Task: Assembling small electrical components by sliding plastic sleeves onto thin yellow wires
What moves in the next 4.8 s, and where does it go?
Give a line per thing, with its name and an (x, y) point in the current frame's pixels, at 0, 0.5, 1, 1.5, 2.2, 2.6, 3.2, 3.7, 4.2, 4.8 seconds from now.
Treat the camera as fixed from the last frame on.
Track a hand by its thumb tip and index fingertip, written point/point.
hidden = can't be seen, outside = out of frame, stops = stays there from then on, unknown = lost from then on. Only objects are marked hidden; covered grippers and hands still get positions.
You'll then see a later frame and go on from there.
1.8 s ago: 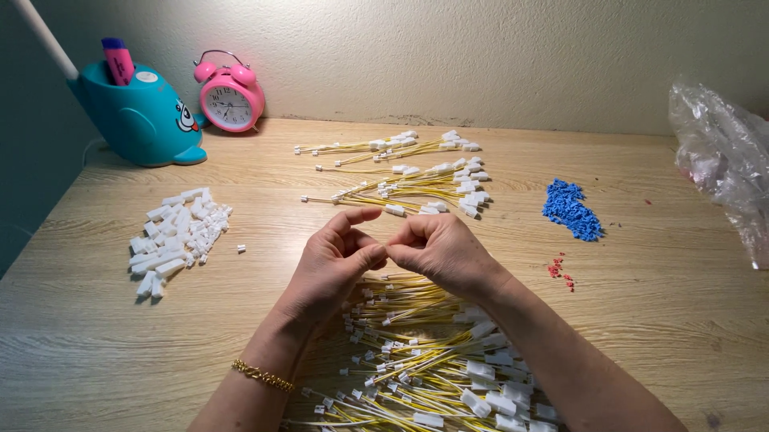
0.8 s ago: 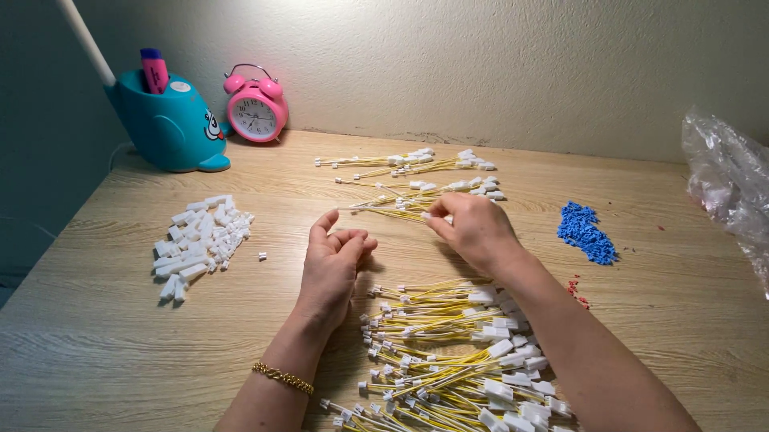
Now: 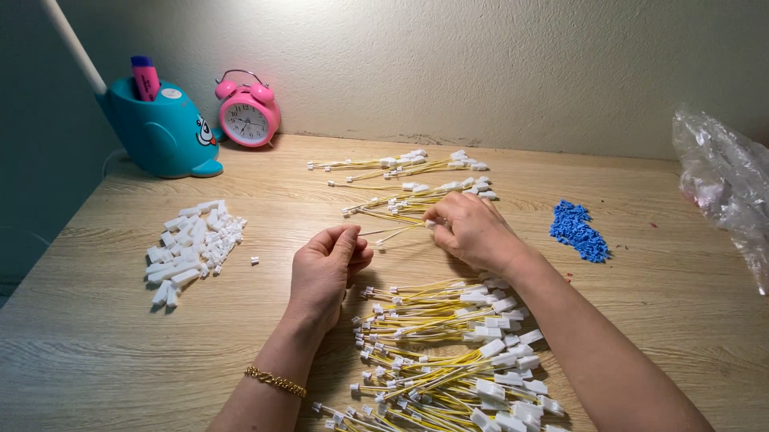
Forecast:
yellow wire with white connectors: (394, 229) (396, 234) (407, 239) (407, 235) (419, 244) (418, 248) (417, 255) stops
left hand: (353, 228)/(358, 228) (352, 227)/(360, 223) (359, 232)/(368, 222) (360, 233)/(362, 227) (361, 236)/(356, 228) (361, 237)/(356, 229) (362, 245)/(355, 228) (362, 246)/(358, 230) (364, 247)/(360, 233) (370, 244)/(365, 234)
right hand: (437, 229)/(430, 221) (420, 237)/(418, 229) (440, 252)/(434, 262) (446, 242)/(440, 243) (458, 250)/(457, 226) (460, 256)/(460, 227) (534, 227)/(530, 224) (568, 268)/(571, 272) (574, 264)/(570, 269) (467, 241)/(471, 218)

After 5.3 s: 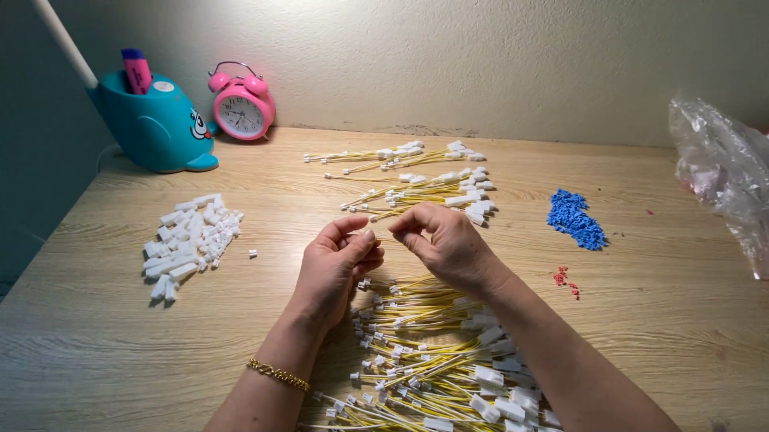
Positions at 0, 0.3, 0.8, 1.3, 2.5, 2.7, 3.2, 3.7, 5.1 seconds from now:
right hand: (395, 234)/(391, 231) (385, 246)/(381, 242) (388, 243)/(373, 223) (388, 244)/(373, 224) (393, 250)/(375, 215) (390, 250)/(375, 221) (386, 244)/(383, 221) (384, 244)/(385, 246) (385, 244)/(382, 242)

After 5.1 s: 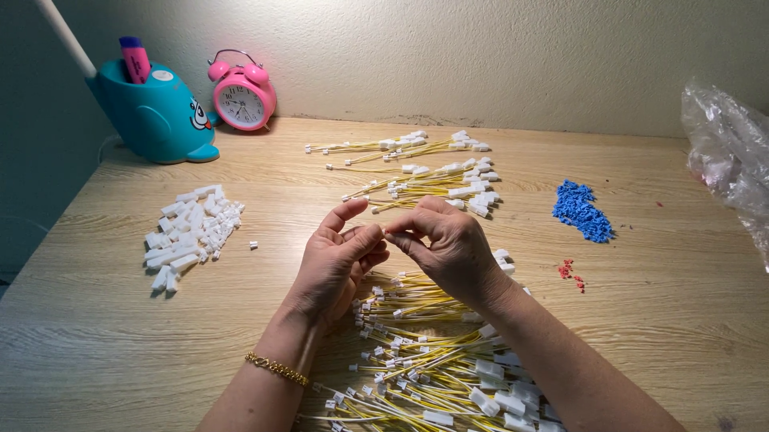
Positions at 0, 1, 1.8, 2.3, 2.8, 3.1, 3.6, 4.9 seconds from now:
yellow wire with white connectors: hidden hidden (401, 237) (412, 250) (441, 255) hidden hidden hidden
yellow wire with white connectors: hidden hidden (408, 208) (408, 208) (408, 208) (408, 208) (408, 206) (385, 214)
left hand: (376, 229)/(366, 207) (380, 234)/(372, 213) (384, 232)/(373, 203) (388, 247)/(388, 227) (383, 257)/(393, 234) (380, 243)/(389, 224) (370, 239)/(377, 215) (370, 216)/(368, 209)
right hand: (386, 236)/(383, 234) (387, 239)/(385, 239) (407, 229)/(406, 217) (425, 275)/(428, 274) (435, 257)/(442, 260) (420, 255)/(424, 261) (439, 203)/(440, 203) (386, 213)/(402, 207)

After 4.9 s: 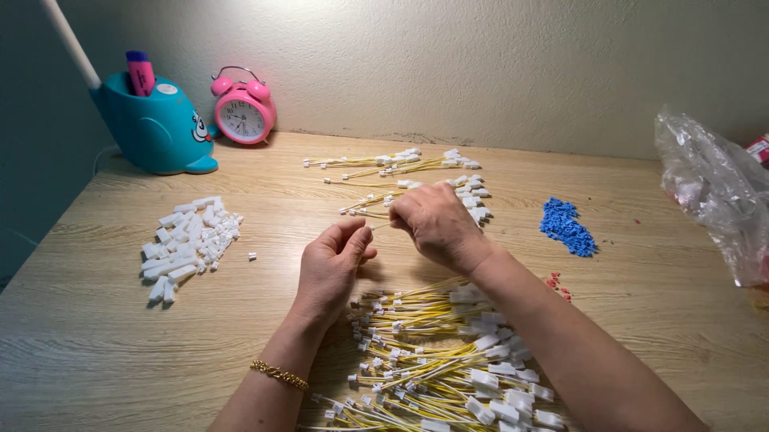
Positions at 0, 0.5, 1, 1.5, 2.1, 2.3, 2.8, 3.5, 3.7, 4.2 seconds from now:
yellow wire with white connectors: (384, 226) (421, 238) (426, 239) (426, 241) (426, 243) (427, 242) (383, 242) (393, 244) (390, 246) (403, 247)
left hand: (368, 228)/(366, 221) (369, 241)/(366, 238) (370, 246)/(371, 246) (372, 244)/(370, 242) (376, 247)/(374, 245) (377, 246)/(377, 244) (369, 235)/(369, 240) (376, 240)/(367, 232) (380, 242)/(368, 235) (372, 241)/(365, 230)
right hand: (384, 226)/(399, 219) (517, 219)/(518, 221) (561, 269)/(548, 272) (539, 266)/(535, 265) (521, 254)/(531, 260) (499, 241)/(503, 246) (388, 242)/(389, 243) (392, 245)/(395, 244) (386, 246)/(390, 247) (384, 246)/(380, 231)

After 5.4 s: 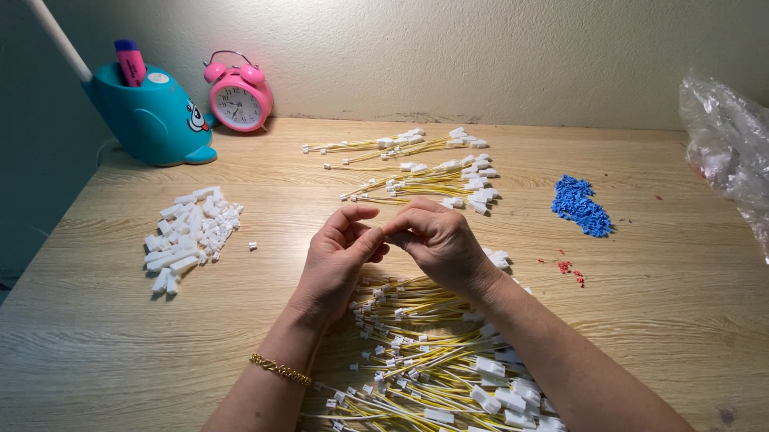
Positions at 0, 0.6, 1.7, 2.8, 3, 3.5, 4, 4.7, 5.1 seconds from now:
yellow wire with white connectors: (384, 200) (384, 200) (393, 205) (409, 237) (408, 237) (416, 236) (412, 234) (395, 236) (397, 234)
left hand: (381, 229)/(375, 213) (381, 231)/(373, 210) (343, 229)/(329, 203) (371, 229)/(365, 224) (371, 228)/(365, 223) (374, 229)/(370, 223) (378, 227)/(375, 223) (375, 223)/(370, 219) (374, 224)/(370, 218)
right hand: (383, 234)/(383, 237) (393, 236)/(386, 227) (408, 206)/(416, 208) (551, 245)/(551, 248) (542, 261)/(547, 262) (535, 244)/(543, 256) (420, 220)/(417, 212) (387, 229)/(386, 219) (394, 229)/(391, 219)

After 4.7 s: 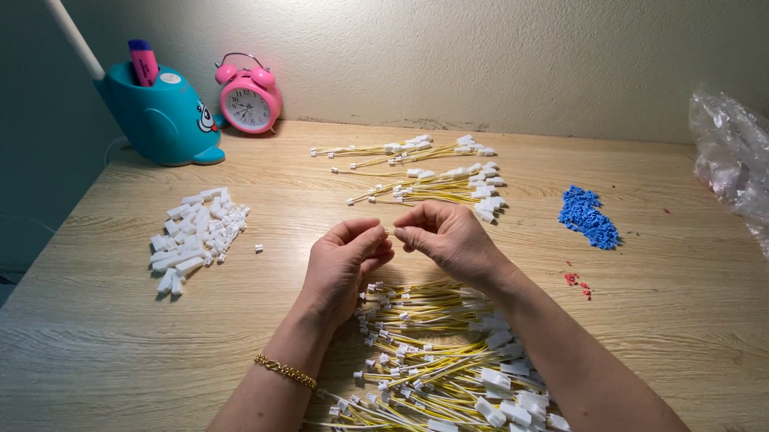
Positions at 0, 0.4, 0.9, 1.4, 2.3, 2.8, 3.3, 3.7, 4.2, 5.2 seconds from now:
right hand: (394, 235)/(394, 225) (401, 235)/(398, 225) (398, 235)/(396, 229) (400, 237)/(397, 229) (402, 237)/(398, 226) (402, 239)/(396, 226) (399, 240)/(392, 228) (395, 243)/(393, 229) (397, 244)/(395, 234) (391, 246)/(389, 241)

